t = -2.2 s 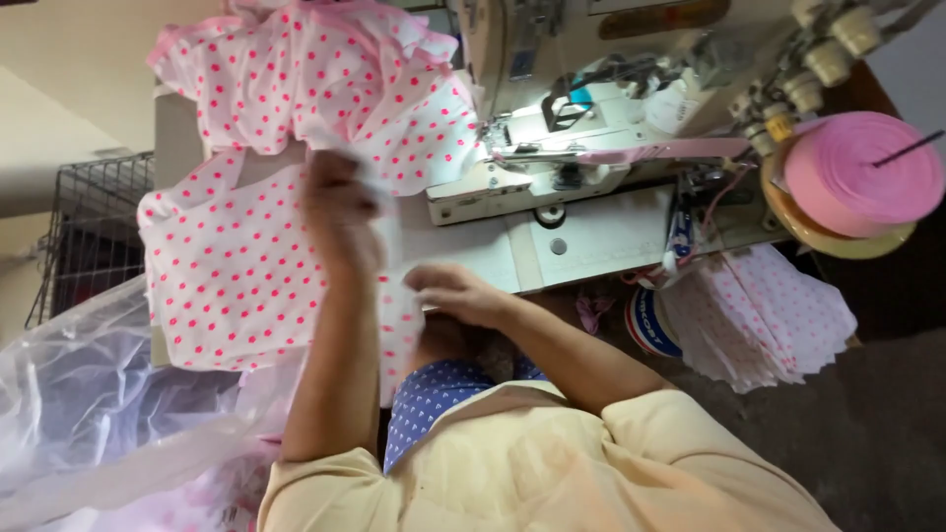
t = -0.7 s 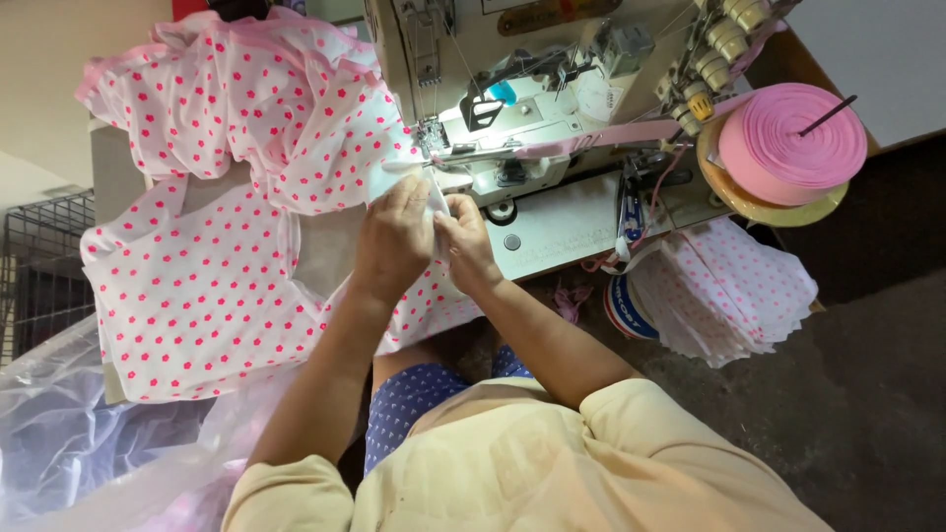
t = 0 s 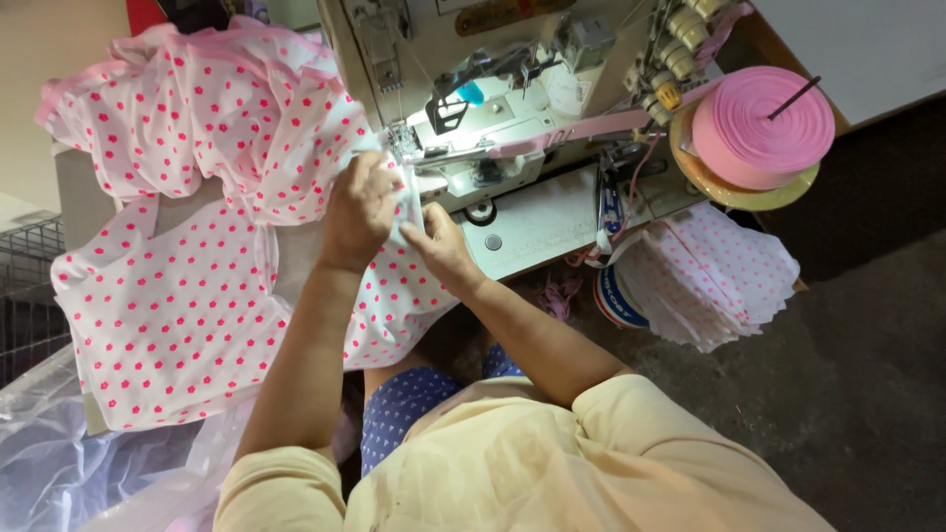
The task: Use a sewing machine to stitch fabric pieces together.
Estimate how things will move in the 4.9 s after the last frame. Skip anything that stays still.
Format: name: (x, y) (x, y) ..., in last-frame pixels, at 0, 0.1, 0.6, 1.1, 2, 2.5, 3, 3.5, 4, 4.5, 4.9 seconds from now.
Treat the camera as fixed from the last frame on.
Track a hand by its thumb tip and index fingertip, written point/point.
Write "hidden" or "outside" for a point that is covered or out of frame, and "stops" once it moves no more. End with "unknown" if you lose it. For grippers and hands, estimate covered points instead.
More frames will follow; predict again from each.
white fabric panel with pink dots: (387, 273) (388, 271) (391, 263) (376, 204) (335, 163) (334, 158) (324, 155) (324, 155) (324, 155) hidden hidden
white fabric panel with pink dots: (170, 318) (170, 318) (170, 318) (170, 318) (170, 318) (170, 318) (177, 315) (139, 308) (330, 266) (343, 257) (375, 264)
left hand: (391, 190)/(394, 182) (406, 209)/(417, 201) (404, 206)/(415, 186) (322, 245)/(336, 227) (397, 180)/(366, 146) (294, 177)/(291, 179) (242, 244)/(250, 237) (96, 295)/(57, 304) (399, 214)/(405, 188) (414, 195)/(403, 166) (403, 197)/(412, 185)
right hand: (402, 225)/(410, 223) (412, 225)/(413, 230) (418, 246)/(422, 252) (434, 210)/(435, 213) (419, 207)/(416, 222) (429, 234)/(430, 249) (272, 306)/(260, 269) (289, 382)/(290, 384) (405, 239)/(399, 236) (417, 230)/(410, 233) (422, 212)/(412, 212)

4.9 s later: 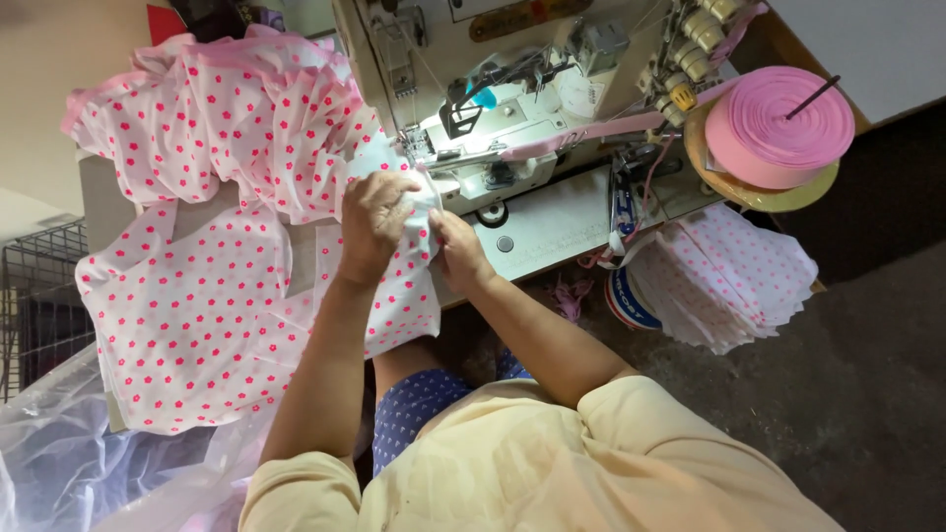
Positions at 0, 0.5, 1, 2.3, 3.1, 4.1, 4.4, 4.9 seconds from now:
white fabric panel with pink dots: (384, 266) (403, 258) (402, 219) (390, 196) (365, 176) (334, 135) (321, 147) (321, 147)
white fabric panel with pink dots: (185, 318) (185, 318) (185, 318) (185, 318) (185, 318) (185, 318) (185, 318) (230, 304)
left hand: (412, 200)/(421, 187) (419, 199)/(430, 181) (416, 292)/(420, 280) (379, 245)/(381, 246) (428, 216)/(433, 194) (286, 133)/(289, 123) (167, 163)/(160, 140) (207, 267)/(200, 258)
right hand: (431, 214)/(422, 214) (430, 248)/(433, 256) (457, 228)/(460, 237) (440, 208)/(436, 215) (430, 213)/(421, 218) (424, 257)/(433, 270) (362, 275)/(360, 278) (293, 284)/(286, 260)

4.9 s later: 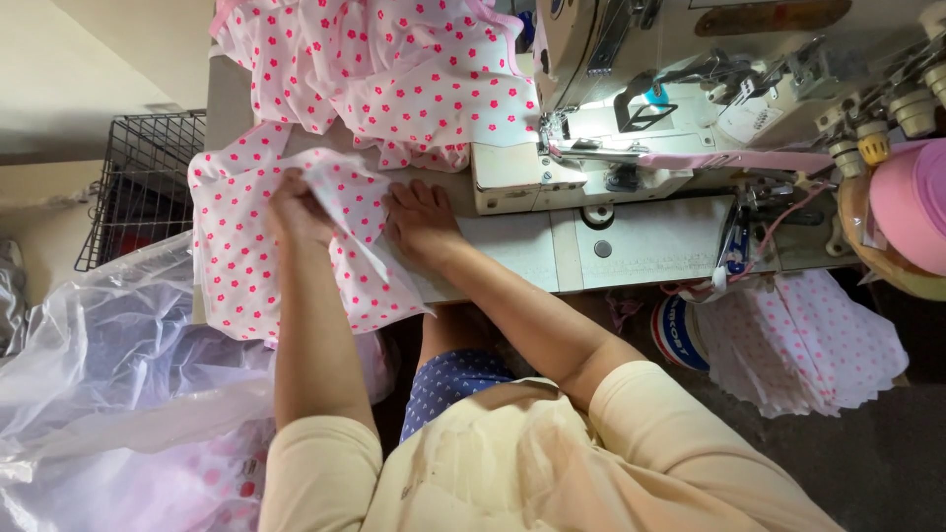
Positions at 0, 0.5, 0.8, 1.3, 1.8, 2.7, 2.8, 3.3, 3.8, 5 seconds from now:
white fabric panel with pink dots: (318, 229) (365, 253) (470, 246) (473, 245) (497, 237) (506, 165) (500, 155) (488, 131) (470, 93) (478, 106)
white fabric panel with pink dots: hidden hidden (300, 237) (300, 237) (300, 237) (300, 237) (300, 237) (300, 237) (300, 237) (262, 233)
left hand: (302, 187)/(298, 177) (368, 157)/(363, 160) (543, 198)/(554, 173) (553, 198)/(556, 161) (548, 185)/(563, 167) (507, 161)/(495, 163) (540, 222)/(546, 182) (536, 181)/(538, 145) (508, 120)/(512, 86) (356, 166)/(359, 166)
right hand: (386, 227)/(384, 201) (441, 324)/(434, 297) (536, 204)/(539, 210) (535, 222)/(526, 221) (543, 218)/(538, 228) (536, 197)/(541, 196) (529, 200)/(531, 199) (549, 192)/(544, 199) (557, 211)/(552, 223) (394, 179)/(387, 151)

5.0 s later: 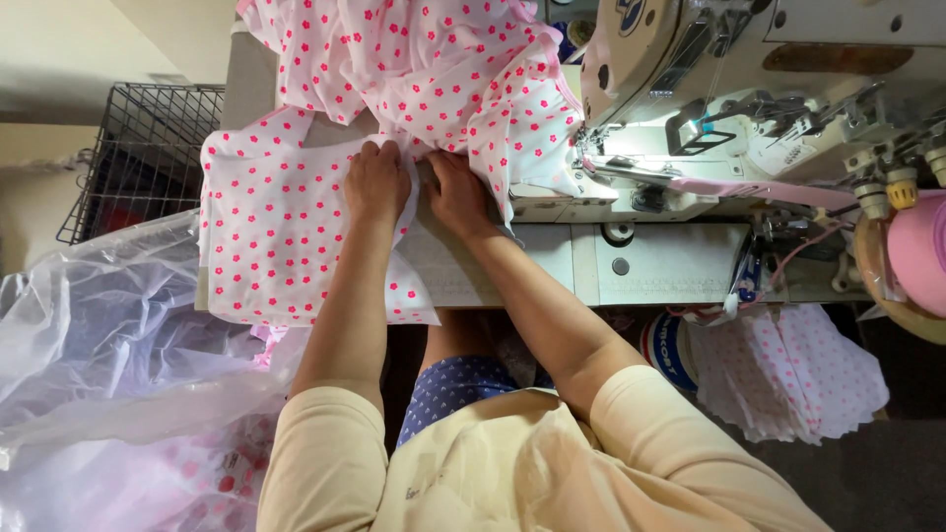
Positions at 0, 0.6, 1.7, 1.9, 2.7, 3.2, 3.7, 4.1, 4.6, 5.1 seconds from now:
white fabric panel with pink dots: (296, 229) (299, 230) (470, 252) (522, 258) (549, 254) (572, 249) (596, 251) (605, 245) (596, 169) (571, 136)
left hand: (392, 167)/(394, 167) (366, 176)/(367, 171) (512, 189)/(505, 154) (603, 220)/(627, 208) (599, 204)/(594, 170) (568, 145)/(544, 126) (534, 304)/(537, 292) (534, 297)/(553, 285) (598, 214)/(612, 190) (581, 170)/(564, 126)
right hand: (427, 183)/(424, 154) (393, 172)/(400, 138) (561, 242)/(524, 264) (625, 226)/(601, 225) (570, 235)/(562, 234) (578, 238)/(573, 246) (623, 210)/(603, 216) (618, 251)/(618, 257) (565, 233)/(567, 226) (591, 211)/(583, 221)

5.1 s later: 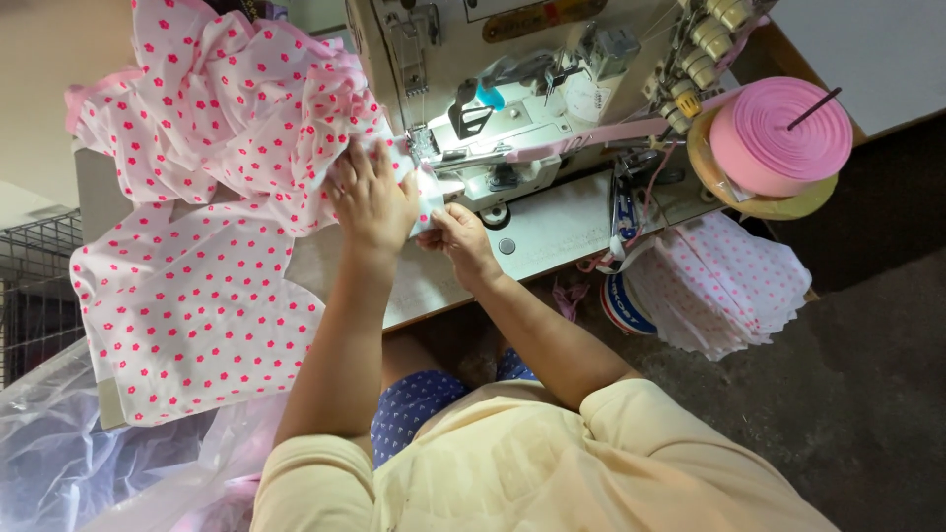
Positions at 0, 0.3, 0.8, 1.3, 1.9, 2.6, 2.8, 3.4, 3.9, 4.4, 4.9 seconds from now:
white fabric panel with pink dots: (355, 155) (324, 138) (332, 147) (332, 147) (332, 147) hidden hidden hidden hidden hidden hidden
white fabric panel with pink dots: (185, 310) (185, 310) (197, 312) (253, 294) (345, 263) (354, 270) (356, 262) (404, 238) (383, 191) (356, 177) (342, 165)
left hand: (411, 176)/(379, 144) (385, 134)/(346, 114) (235, 235)/(214, 210) (234, 243)/(217, 223) (425, 225)/(430, 193) (436, 213)/(418, 176) (417, 188)/(397, 156) (384, 214)/(378, 212) (307, 190)/(324, 192) (407, 204)/(408, 179) (404, 161)/(361, 141)
right hand: (433, 211)/(430, 221) (436, 224)/(434, 241) (319, 283)/(319, 281) (266, 283)/(272, 255) (412, 280)/(405, 284) (423, 273)/(411, 277) (419, 259)/(419, 256) (435, 220)/(436, 232) (439, 215)/(435, 211) (410, 232)/(409, 230) (434, 211)/(428, 228)

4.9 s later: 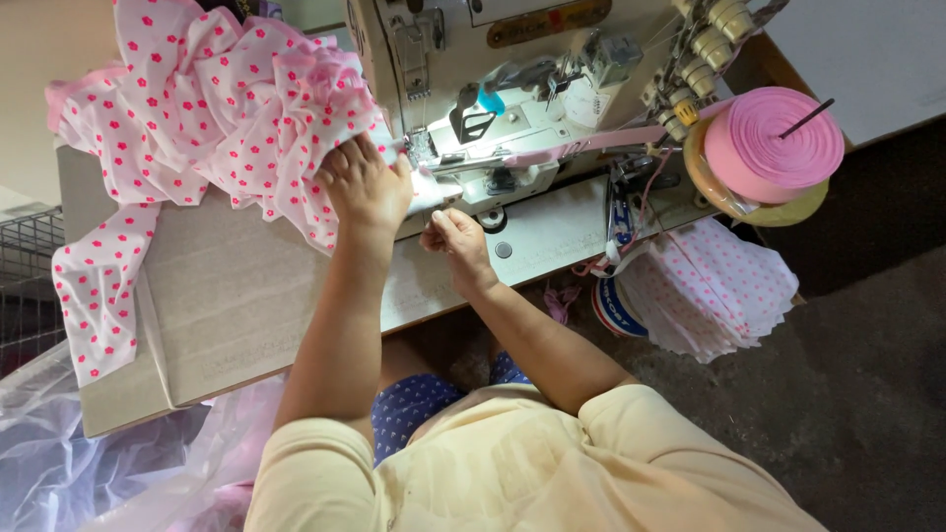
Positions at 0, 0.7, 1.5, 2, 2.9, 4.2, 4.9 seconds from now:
white fabric panel with pink dots: (340, 163) (345, 209) stops
bunch of pink-trimmed dotted fabric: (204, 111) (209, 116) (139, 290) (144, 328) (109, 455) hidden hidden
clear plastic bag: (96, 465) (96, 465) (96, 465) (96, 465) (90, 437) hidden hidden
left hand: (402, 160)/(360, 139) (226, 119)/(189, 99) (71, 457)/(55, 449) outside outside (355, 337)/(342, 310) (379, 335)/(393, 306)
right hand: (434, 211)/(427, 228) (414, 282)/(421, 283) (141, 393)/(89, 358) (123, 271)/(112, 220) (61, 426)/(23, 410) (621, 284)/(614, 283) (784, 281)/(786, 266)

